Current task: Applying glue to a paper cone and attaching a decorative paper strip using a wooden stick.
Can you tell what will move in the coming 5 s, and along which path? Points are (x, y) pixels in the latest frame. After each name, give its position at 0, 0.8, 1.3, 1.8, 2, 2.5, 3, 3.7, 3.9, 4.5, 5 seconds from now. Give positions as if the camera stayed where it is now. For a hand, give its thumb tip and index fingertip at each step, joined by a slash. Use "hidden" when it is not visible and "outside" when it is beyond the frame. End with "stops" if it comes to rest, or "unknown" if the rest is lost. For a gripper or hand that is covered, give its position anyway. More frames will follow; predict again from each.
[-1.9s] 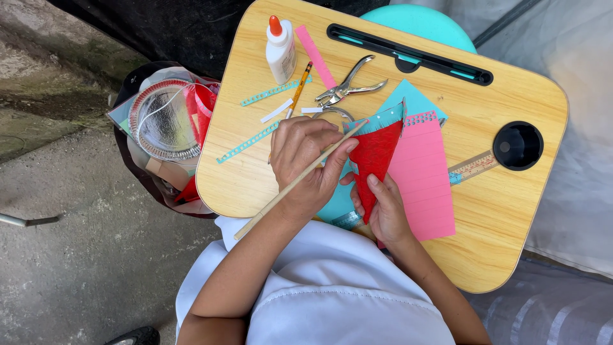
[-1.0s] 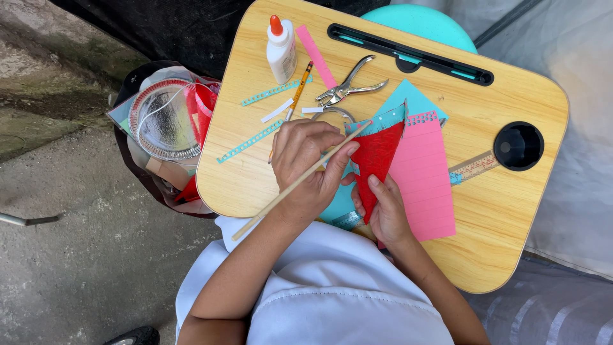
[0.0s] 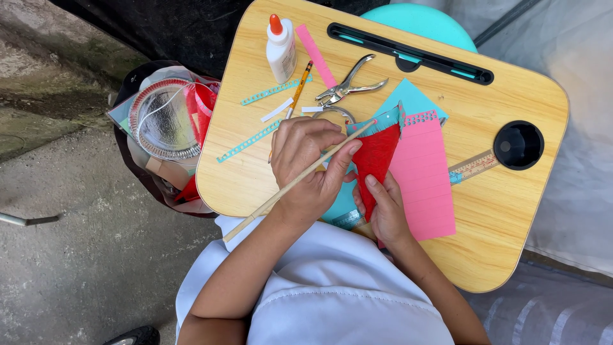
red paper cone with teal trim: (374, 159) (374, 158) (373, 159) (374, 159) (370, 161) (370, 171) (381, 178) (380, 190) (373, 188) (373, 179) (372, 168)
long wooden stick: (299, 180) (287, 174) (291, 178) (299, 187) (280, 168) (301, 136) (333, 123) (344, 139) (336, 141) (325, 222) (337, 222)
left hand: (358, 139)/(346, 138) (345, 136)/(334, 139) (347, 140)/(335, 141) (352, 147)/(343, 146) (341, 141)/(332, 140) (344, 136)/(340, 136) (371, 154)/(368, 153) (385, 176)/(381, 174) (376, 174)/(373, 172) (370, 184)/(364, 179) (374, 176)/(364, 173)
right hand: (369, 174)/(358, 163) (370, 174)/(358, 161) (369, 175)/(357, 162) (369, 176)/(354, 163) (372, 178)/(352, 166) (371, 187)/(347, 178) (374, 208)/(356, 193) (454, 133)/(408, 121) (417, 131)/(381, 136) (398, 164)/(372, 126) (389, 165)/(374, 114)

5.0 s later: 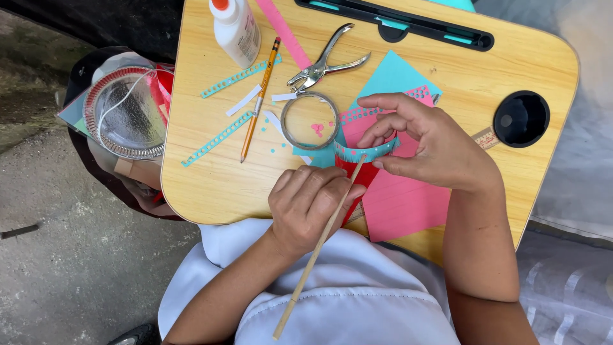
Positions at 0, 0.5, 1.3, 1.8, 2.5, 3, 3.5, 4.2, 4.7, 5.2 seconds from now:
red paper cone with teal trim: (358, 172) (359, 177) (359, 178) (358, 179) (353, 178) (344, 165) (334, 156) (336, 158) (338, 155) (329, 152)
long wooden stick: (321, 243) (318, 242) (320, 244) (299, 231) (246, 201) (269, 209) (254, 199) (253, 204) (254, 208) (260, 219)
left hand: (361, 184)/(349, 183) (362, 183)/(344, 182) (363, 188)/(345, 184) (349, 184)/(337, 180) (313, 167)/(307, 163) (318, 196)/(320, 150) (321, 190)/(327, 163) (322, 193)/(326, 166) (321, 193)/(322, 165) (323, 194)/(315, 158)
right hand: (379, 165)/(358, 106) (381, 161)/(359, 103) (374, 160)/(359, 100) (377, 159)/(359, 98) (379, 155)/(362, 95) (403, 134)/(422, 56) (393, 127)/(397, 50) (391, 126)/(398, 53) (487, 61)/(459, 94) (383, 129)/(393, 61)

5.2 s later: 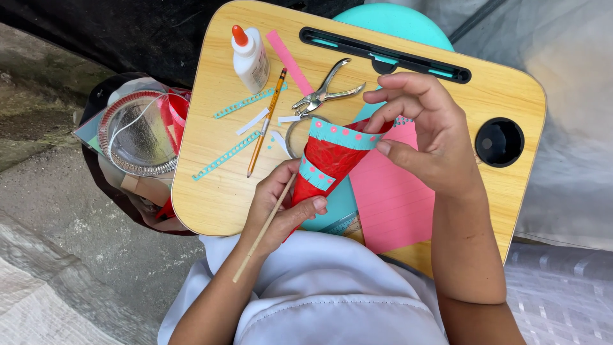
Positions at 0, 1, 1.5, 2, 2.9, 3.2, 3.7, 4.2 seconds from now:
long wooden stick: (266, 225) (264, 224) (260, 218) (262, 219) (281, 220) stops
left hand: (325, 202)/(317, 171) (324, 201)/(317, 171) (322, 202)/(319, 173) (323, 202)/(319, 172) (328, 201)/(314, 164) stops
right hand: (378, 142)/(386, 86) (428, 98)/(411, 94) (392, 135)/(377, 129) (380, 138)/(377, 138) (373, 145)/(377, 105) (364, 144)/(370, 105) (364, 141)/(371, 101) (400, 114)/(389, 98)

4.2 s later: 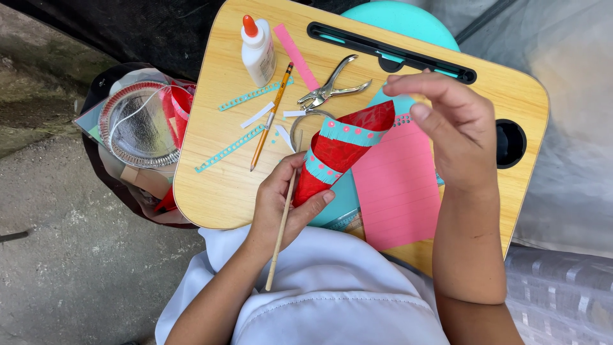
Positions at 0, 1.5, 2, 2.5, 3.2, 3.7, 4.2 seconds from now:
red paper cone with teal trim: (333, 154) (334, 155) (336, 155) (336, 157) (333, 152) (357, 163) (420, 162)
long wooden stick: (285, 212) (284, 212) (289, 213) (296, 215) (269, 211) (270, 193) (262, 148)
left hand: (331, 195)/(317, 155) (331, 197)/(317, 158) (331, 195)/(314, 155) (329, 193)/(313, 152) (328, 193)/(324, 167) (331, 193)/(349, 184) (274, 151)/(292, 131)
right hand: (409, 109)/(398, 94) (385, 148)/(373, 121) (406, 113)/(393, 118) (370, 142)/(368, 142) (472, 115)/(463, 110) (394, 174)/(400, 114) (436, 177)/(449, 132)

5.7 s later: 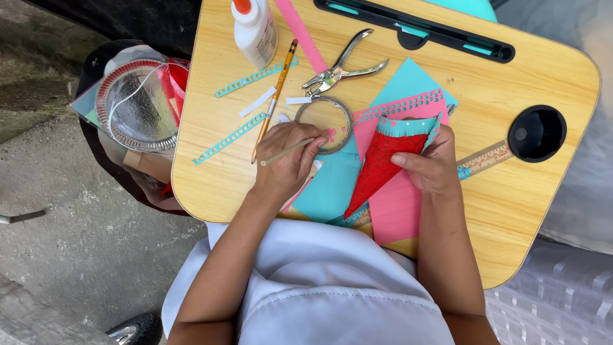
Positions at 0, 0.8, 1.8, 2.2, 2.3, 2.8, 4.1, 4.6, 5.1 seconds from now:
red paper cone with teal trim: (391, 158) (378, 166) (376, 173) (375, 173) (375, 173) (374, 173) (378, 166) (376, 168) (371, 172)
long wooden stick: (295, 148) (250, 128) (296, 207) (297, 208) (297, 208) (302, 211) (297, 135) (248, 124) (272, 132)
left hand: (326, 137)/(319, 133) (303, 132)/(299, 130) (361, 166)/(353, 161) (361, 166)/(353, 160) (361, 167)/(353, 160) (362, 167)/(355, 161) (326, 128)/(319, 132) (307, 124)/(304, 125) (322, 136)/(318, 136)
right hand: (392, 160)/(400, 132) (377, 167)/(385, 140) (370, 170)/(378, 144) (368, 171)/(376, 145) (368, 171)/(375, 146) (365, 171)/(373, 145) (374, 162)/(381, 140) (377, 160)/(385, 140) (370, 165)/(381, 140)

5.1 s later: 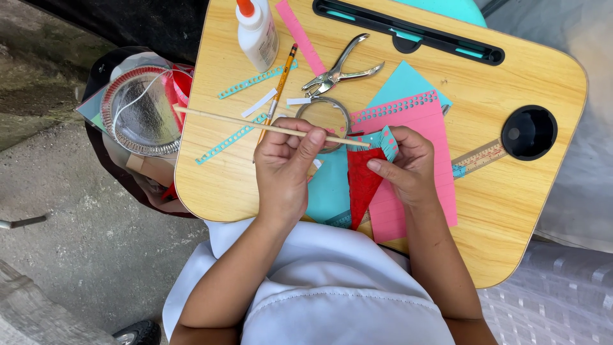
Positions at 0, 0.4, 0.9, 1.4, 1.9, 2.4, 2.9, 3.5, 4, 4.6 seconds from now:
red paper cone with teal trim: (368, 170) (367, 171) (366, 172) (366, 172) (366, 172) (366, 173) (370, 170) (393, 149) (394, 139) (387, 119)
long wooden stick: (272, 127) (270, 138) (288, 201) (296, 210) (298, 210) (294, 206) (240, 152) (274, 114) (282, 120) (286, 130)
left hand: (320, 132)/(316, 132) (325, 137)/(317, 137) (357, 164)/(346, 160) (359, 165)/(350, 162) (360, 164)/(352, 161) (358, 163)/(351, 160) (301, 137)/(304, 139) (273, 147)/(260, 151) (280, 144)/(270, 140) (365, 187)/(359, 152)
right hand: (367, 162)/(377, 138) (372, 163)/(380, 138) (372, 164)/(379, 142) (373, 164)/(381, 146) (372, 164)/(380, 146) (373, 165)/(379, 145) (381, 162)/(389, 141) (420, 126)/(433, 108) (420, 115)/(438, 99) (403, 97)/(424, 78)

